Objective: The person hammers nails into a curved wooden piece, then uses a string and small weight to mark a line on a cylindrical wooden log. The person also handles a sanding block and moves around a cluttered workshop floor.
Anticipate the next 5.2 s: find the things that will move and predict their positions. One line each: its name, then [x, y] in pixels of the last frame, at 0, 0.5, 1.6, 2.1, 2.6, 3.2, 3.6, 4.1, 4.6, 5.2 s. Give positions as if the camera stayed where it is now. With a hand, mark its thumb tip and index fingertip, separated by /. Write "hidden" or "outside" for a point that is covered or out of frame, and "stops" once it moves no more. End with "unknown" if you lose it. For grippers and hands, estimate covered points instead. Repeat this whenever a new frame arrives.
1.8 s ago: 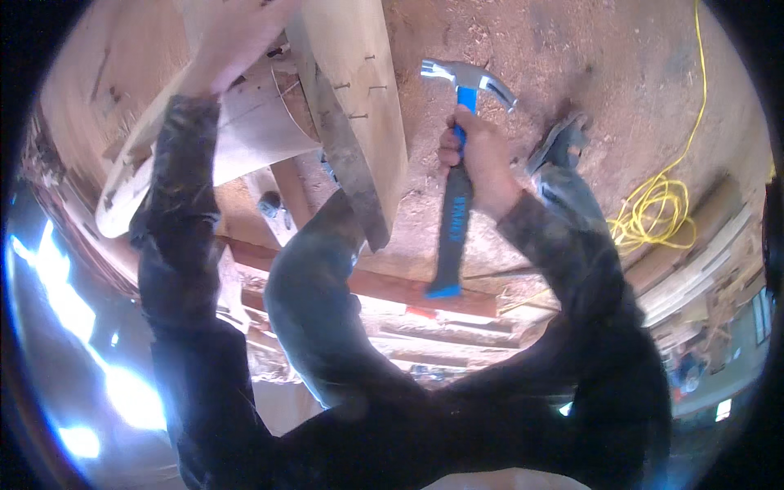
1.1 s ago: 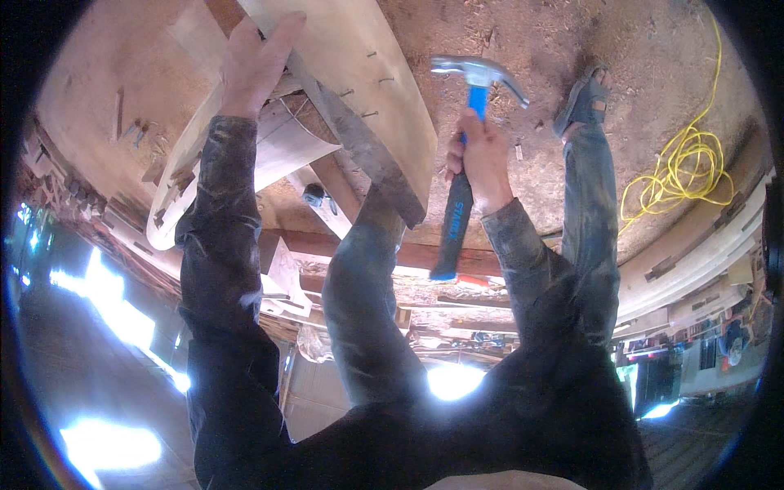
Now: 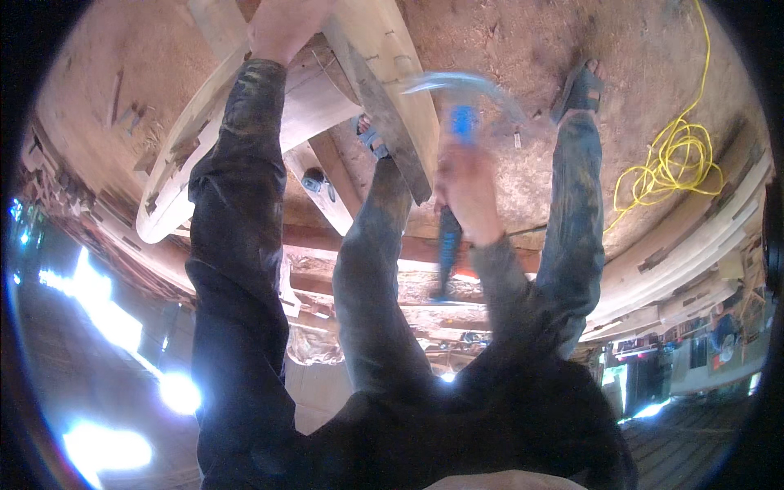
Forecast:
blue-handled claw hammer: [456, 171] [460, 169] [475, 136] [470, 126] [459, 104] [532, 139] [558, 168] [551, 113] [611, 154] [460, 329]
left hand: outside outside outside outside outside outside outside outside [454, 290]/[454, 281] [456, 271]/[460, 270]
right hand: [476, 134]/[466, 156] [452, 143]/[449, 161] [465, 101]/[466, 128] [457, 78]/[458, 106] [451, 56]/[453, 77] [517, 94]/[525, 117] [544, 124]/[551, 148] [547, 116]/[547, 134] [604, 187]/[610, 183] [462, 402]/[477, 380]

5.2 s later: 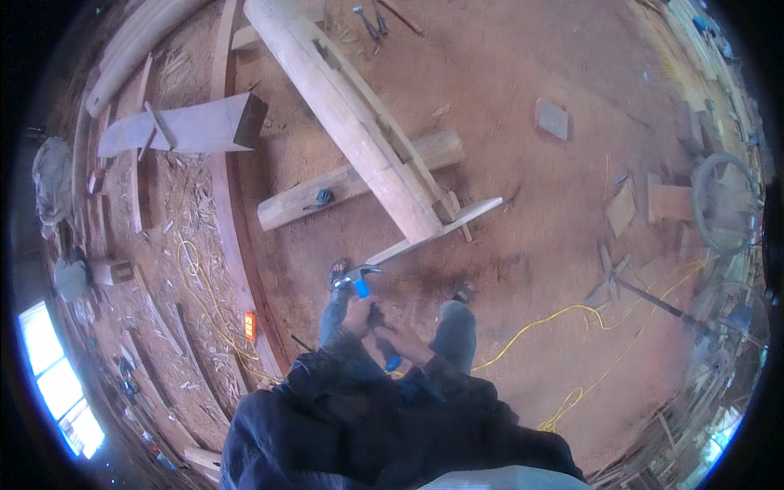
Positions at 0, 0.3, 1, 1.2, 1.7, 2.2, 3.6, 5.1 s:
blue-handled claw hammer: [372, 312] [375, 284] [459, 206] [487, 121] outside outside outside [401, 11]
reddish wooden mallet stick: [401, 16] [401, 16] [401, 16] [401, 16] [401, 9] [401, 2] outside [414, 17]
pair of dark chisels: [371, 21] [371, 21] [371, 21] [371, 21] [371, 21] [371, 21] [412, 12] [375, 224]
left hand: [375, 298]/[374, 300] [381, 269]/[381, 272] [471, 192]/[473, 195] [484, 119]/[488, 123] outside outside outside/[439, 17] [358, 251]/[356, 229]
right hand: [383, 328]/[381, 329] [519, 297]/[515, 300] [601, 176]/[599, 180] [615, 154]/[612, 158] outside outside outside [409, 2]/[411, 2]

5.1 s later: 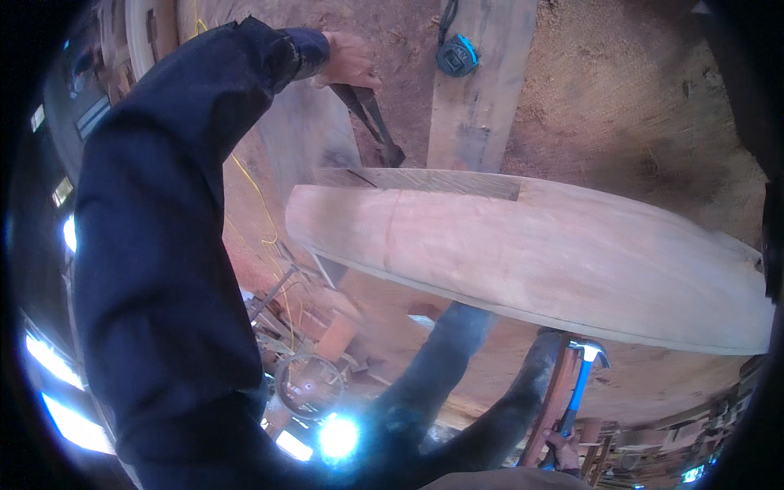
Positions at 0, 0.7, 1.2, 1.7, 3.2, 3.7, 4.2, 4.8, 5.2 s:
blue-handled claw hammer: [575, 402] [538, 475] [519, 272] outside [626, 43] stops
reddish wooden mallet stick: [550, 404] [516, 452] [432, 372] [356, 57] hidden hidden hidden hidden hidden
pair of dark chisels: [365, 110] [392, 87] [392, 87] [392, 87] hidden hidden hidden hidden hidden
left hand: [316, 78]/[364, 78] [394, 85]/[409, 63] [440, 296]/[457, 306] [363, 59]/[338, 54] [674, 426]/[678, 417] [753, 337]/[756, 326] unknown
right hand: [546, 434]/[553, 426] [529, 481]/[543, 471] [441, 406]/[472, 375] [497, 10]/[529, 30] [682, 429]/[683, 424] unknown

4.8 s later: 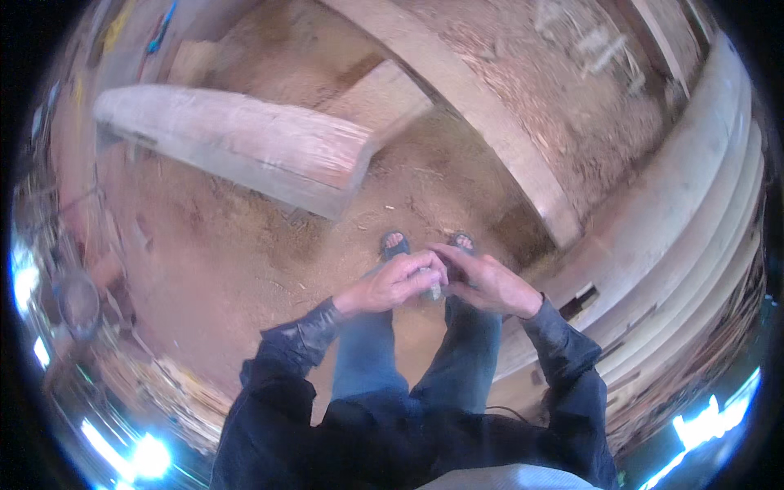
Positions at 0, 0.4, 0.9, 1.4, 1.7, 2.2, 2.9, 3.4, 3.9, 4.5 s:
small stone weight tied to a string: [435, 287] [381, 190] [388, 170] [388, 201] [390, 216] [380, 209] [329, 197] [335, 165] [339, 178] [319, 146]
left hand: [436, 288]/[442, 281] [410, 204]/[407, 197] [421, 168]/[408, 155] [384, 179]/[391, 169] [373, 178]/[382, 155] [359, 179]/[370, 156] [303, 169]/[312, 151] [283, 176]/[277, 165] [282, 170]/[286, 166] [286, 154]/[292, 135]
right hand: [449, 285]/[436, 248] [422, 178]/[423, 174] [368, 154]/[370, 152] [372, 154]/[375, 151] [347, 205]/[347, 194] [336, 125]/[346, 125] [333, 203]/[320, 177] [338, 154]/[319, 148] [343, 158]/[315, 159] [326, 143]/[302, 119]

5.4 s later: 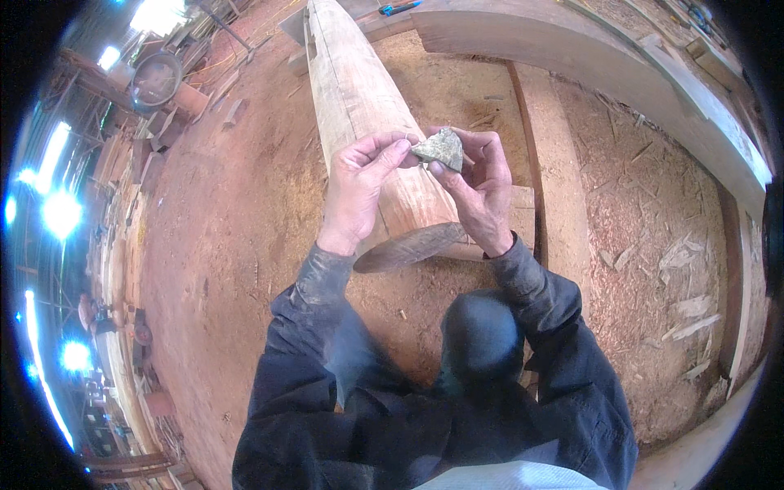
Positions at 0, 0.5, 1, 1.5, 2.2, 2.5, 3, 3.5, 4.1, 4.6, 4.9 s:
small stone weight tied to a string: [441, 149] [427, 156] [417, 171] [401, 174] [400, 185] [403, 189] [402, 187] [410, 188] [409, 186] [408, 178] [407, 178]
left hand: [402, 144]/[411, 134] [403, 154]/[406, 146] [419, 176]/[404, 154] [403, 195]/[380, 165] [414, 207]/[395, 182] [416, 211]/[393, 194] [410, 211]/[382, 190] [418, 212]/[402, 180] [421, 209]/[401, 188] [420, 200]/[396, 185] [422, 202]/[396, 185]
right hand: [434, 165]/[453, 137] [425, 170]/[438, 140] [428, 186]/[416, 154] [425, 180]/[423, 159] [424, 186]/[424, 178] [424, 190]/[422, 180] [423, 189]/[424, 178] [432, 192]/[435, 182] [434, 191]/[433, 190] [422, 198]/[417, 186] [419, 194]/[417, 178]

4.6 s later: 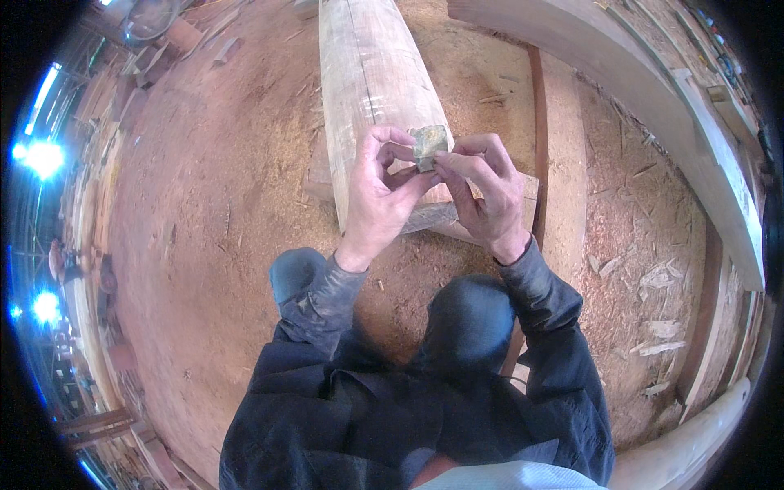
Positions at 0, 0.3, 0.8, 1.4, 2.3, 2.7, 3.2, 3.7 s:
small stone weight tied to a string: [430, 147] [428, 147] [427, 144] [451, 153] [462, 171] [467, 174] [475, 173] [480, 174]
left hand: [439, 174]/[415, 152] [438, 177]/[415, 153] [432, 171]/[410, 147] [430, 175]/[412, 158] [434, 162]/[437, 161] [434, 166]/[446, 166] [444, 181]/[445, 178] [442, 185]/[448, 178]
right hand: [442, 173]/[441, 159] [439, 167]/[442, 149] [440, 163]/[449, 136] [470, 147]/[440, 133] [459, 186]/[465, 143] [471, 189]/[468, 147] [474, 193]/[475, 148] [484, 190]/[474, 144]

